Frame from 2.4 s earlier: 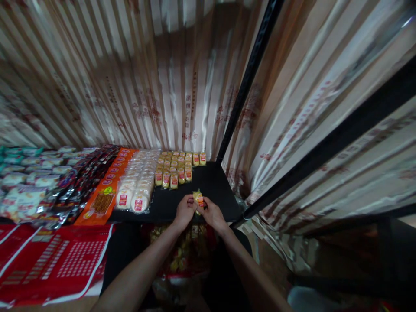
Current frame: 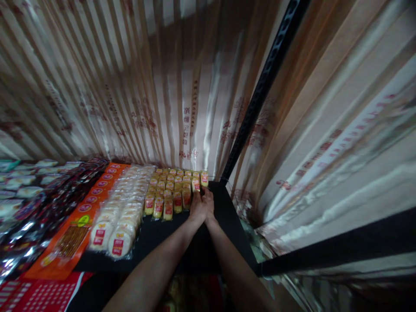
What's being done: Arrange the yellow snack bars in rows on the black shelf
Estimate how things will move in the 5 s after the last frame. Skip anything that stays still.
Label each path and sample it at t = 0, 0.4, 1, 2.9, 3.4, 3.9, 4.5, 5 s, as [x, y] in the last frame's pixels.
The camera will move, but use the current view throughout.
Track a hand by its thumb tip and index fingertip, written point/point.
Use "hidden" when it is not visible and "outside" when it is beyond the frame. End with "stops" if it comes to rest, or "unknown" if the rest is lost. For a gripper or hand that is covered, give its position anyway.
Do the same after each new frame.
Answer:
yellow snack bar with red label: hidden hidden hidden [179, 292] [171, 311] [174, 304] [195, 234] [199, 198]
right hand: [202, 197]/[201, 188] [201, 212]/[197, 205] [195, 254]/[187, 245] unknown

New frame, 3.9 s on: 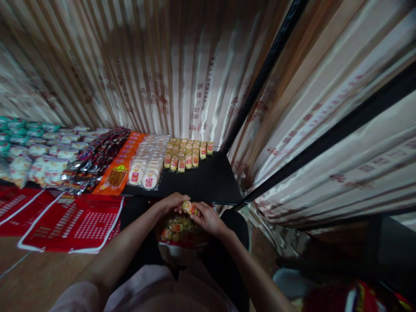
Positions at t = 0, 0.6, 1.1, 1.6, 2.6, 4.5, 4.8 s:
yellow snack bar with red label: [190, 209] [203, 180] [206, 162] [203, 158] stops
left hand: [191, 198]/[188, 209] [204, 177]/[204, 181] unknown
right hand: [192, 215]/[189, 206] [204, 183]/[204, 183] [206, 164]/[208, 164] [206, 160]/[206, 158] [204, 174]/[202, 171] [191, 215]/[187, 214] [194, 217]/[192, 212]

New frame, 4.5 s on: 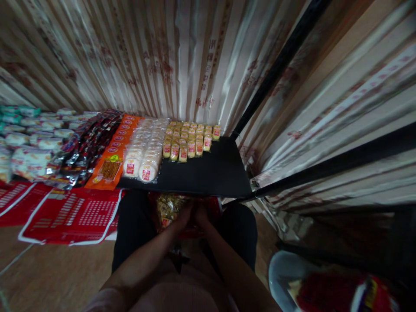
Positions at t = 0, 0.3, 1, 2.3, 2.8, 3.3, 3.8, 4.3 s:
yellow snack bar with red label: hidden hidden [199, 202] [211, 153] [209, 149] stops
left hand: [192, 202]/[197, 203] [191, 203]/[196, 204] [197, 204]/[197, 201] [208, 167]/[210, 155] [205, 166]/[208, 154] [205, 166]/[208, 153] [205, 165]/[208, 155] [205, 180]/[207, 175]
right hand: [194, 206]/[190, 205] [197, 209]/[195, 204] [205, 203]/[204, 193] [213, 157]/[213, 152] [213, 152]/[213, 149] [210, 151]/[214, 148] [211, 154]/[213, 150] [210, 176]/[206, 171]

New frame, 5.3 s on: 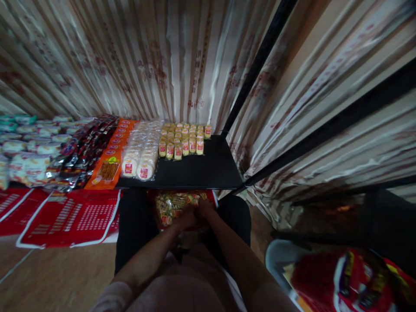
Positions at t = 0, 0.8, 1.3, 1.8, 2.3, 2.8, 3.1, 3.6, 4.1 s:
yellow snack bar with red label: hidden [196, 204] [197, 204] [197, 206] [199, 179] [197, 155] [194, 150] stops
right hand: [198, 208]/[199, 202] [195, 202]/[196, 197] [202, 205]/[197, 197] [203, 209]/[202, 202] [200, 183]/[199, 178] [198, 156]/[200, 154] [196, 152]/[199, 152] [199, 154]/[199, 150] [201, 157]/[199, 149]

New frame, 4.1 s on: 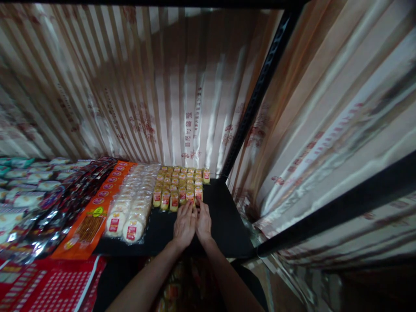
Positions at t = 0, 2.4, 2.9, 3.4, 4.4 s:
yellow snack bar with red label: hidden hidden [169, 270] [169, 277] [180, 219]
left hand: [193, 215]/[194, 204] [175, 275]/[176, 273] unknown
right hand: [198, 210]/[196, 199] [181, 265]/[175, 265] [176, 270]/[172, 273] unknown

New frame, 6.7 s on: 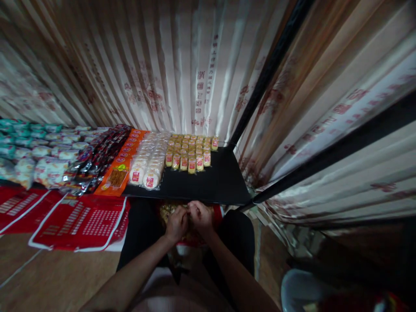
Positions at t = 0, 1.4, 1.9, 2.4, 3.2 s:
yellow snack bar with red label: hidden hidden hidden [186, 215] [205, 187]

